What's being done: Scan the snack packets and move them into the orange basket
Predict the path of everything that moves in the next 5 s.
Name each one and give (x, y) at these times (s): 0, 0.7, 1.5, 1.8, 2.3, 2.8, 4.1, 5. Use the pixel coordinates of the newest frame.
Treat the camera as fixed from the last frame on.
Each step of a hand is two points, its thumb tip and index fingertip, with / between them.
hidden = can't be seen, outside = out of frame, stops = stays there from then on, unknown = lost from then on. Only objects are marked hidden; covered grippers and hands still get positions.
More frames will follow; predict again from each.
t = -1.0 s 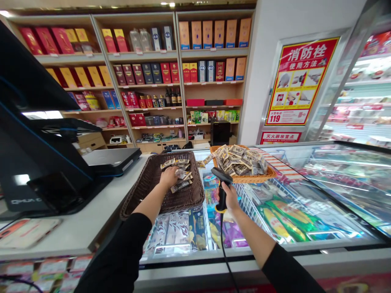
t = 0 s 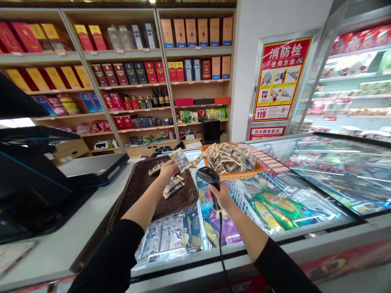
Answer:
black barcode scanner: (212, 182) (213, 181) (253, 168) (244, 173) (217, 182) (211, 184) (253, 173) (221, 181)
clear and gold snack packet: (181, 161) (189, 162) (227, 148) hidden hidden hidden hidden hidden
clear and gold snack packet: hidden hidden hidden hidden (173, 173) (180, 164) (228, 161) hidden
left hand: (181, 161)/(181, 160) (190, 162)/(190, 158) (221, 153)/(229, 147) (197, 156)/(202, 151) (179, 184)/(176, 182) (175, 161)/(171, 161) (228, 161)/(226, 161) (177, 191)/(173, 183)
right hand: (208, 184)/(208, 189) (209, 184)/(212, 189) (251, 168)/(246, 171) (243, 173)/(239, 174) (216, 181)/(215, 185) (208, 188)/(210, 196) (253, 172)/(248, 176) (221, 181)/(219, 186)

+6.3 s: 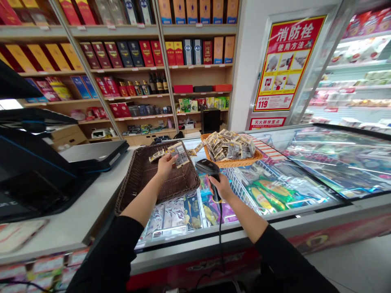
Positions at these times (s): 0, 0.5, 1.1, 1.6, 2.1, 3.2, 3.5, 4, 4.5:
black barcode scanner: (211, 173) (244, 160) (241, 161) (226, 168) (220, 168) (204, 175) (228, 163) (247, 156) (223, 165)
clear and gold snack packet: (179, 155) (223, 144) (220, 151) hidden hidden hidden hidden hidden hidden
clear and gold snack packet: (174, 159) (174, 159) (174, 159) (172, 161) (174, 157) (178, 154) (188, 147) (224, 135) hidden
left hand: (179, 156)/(177, 158) (220, 148)/(219, 140) (210, 149)/(211, 144) (176, 162)/(171, 159) (178, 160)/(176, 157) (179, 152)/(178, 150) (188, 149)/(190, 145) (218, 139)/(226, 134) unknown
right hand: (209, 176)/(209, 180) (244, 161)/(241, 163) (241, 162)/(236, 164) (225, 167)/(223, 173) (218, 170)/(217, 174) (203, 184)/(207, 186) (225, 166)/(223, 170) (248, 156)/(243, 155) (224, 161)/(219, 164)

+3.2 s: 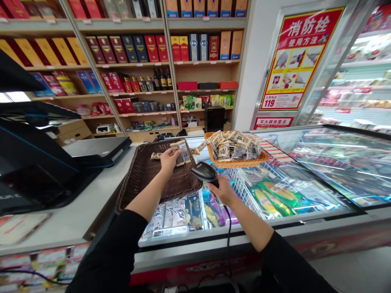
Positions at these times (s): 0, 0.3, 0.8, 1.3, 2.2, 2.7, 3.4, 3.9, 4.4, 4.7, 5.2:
black barcode scanner: (207, 176) (232, 164) (253, 157) (227, 165) (208, 172) (211, 167) (245, 157) (257, 155) (212, 169) (214, 171) (211, 170)
clear and gold snack packet: (181, 152) (191, 145) (229, 134) hidden hidden hidden hidden hidden hidden hidden hidden
clear and gold snack packet: (157, 155) (157, 155) (157, 155) (165, 154) (180, 152) (189, 153) (201, 132) (225, 135) hidden hidden hidden
clear and gold snack packet: hidden hidden (178, 161) (178, 161) (178, 161) (178, 161) (178, 161) (178, 161) (178, 161) (175, 151) (183, 154)
left hand: (182, 150)/(180, 148) (191, 147)/(193, 143) (223, 138)/(231, 134) unknown
right hand: (206, 185)/(209, 187) (230, 166)/(227, 170) (254, 157)/(248, 156) (228, 162)/(223, 165) (205, 176)/(208, 185) (208, 169)/(206, 173) (243, 158)/(238, 158) (258, 156)/(252, 156) (213, 164)/(209, 168) (213, 167)/(210, 171) (209, 171)/(206, 174)

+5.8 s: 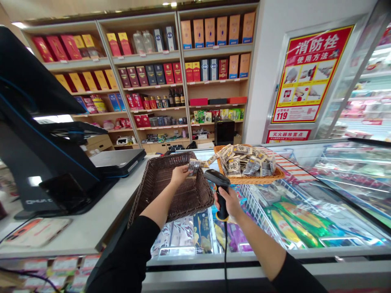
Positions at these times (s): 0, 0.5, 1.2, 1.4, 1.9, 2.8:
black barcode scanner: (219, 186) (264, 173) (261, 175) (231, 176) (225, 183) (220, 185)
clear and gold snack packet: (194, 167) (228, 147) hidden hidden hidden hidden
clear and gold snack packet: (186, 168) (186, 168) (188, 168) (188, 167) (186, 167) (197, 165)
left hand: (194, 173)/(193, 168) (215, 150)/(221, 143) (200, 157)/(205, 151) (185, 173)/(185, 166) (185, 169)/(185, 166) (193, 173)/(195, 166)
right hand: (218, 187)/(215, 190) (264, 172)/(259, 173) (260, 173)/(255, 173) (234, 175)/(229, 177) (223, 181)/(221, 185) (218, 185)/(215, 189)

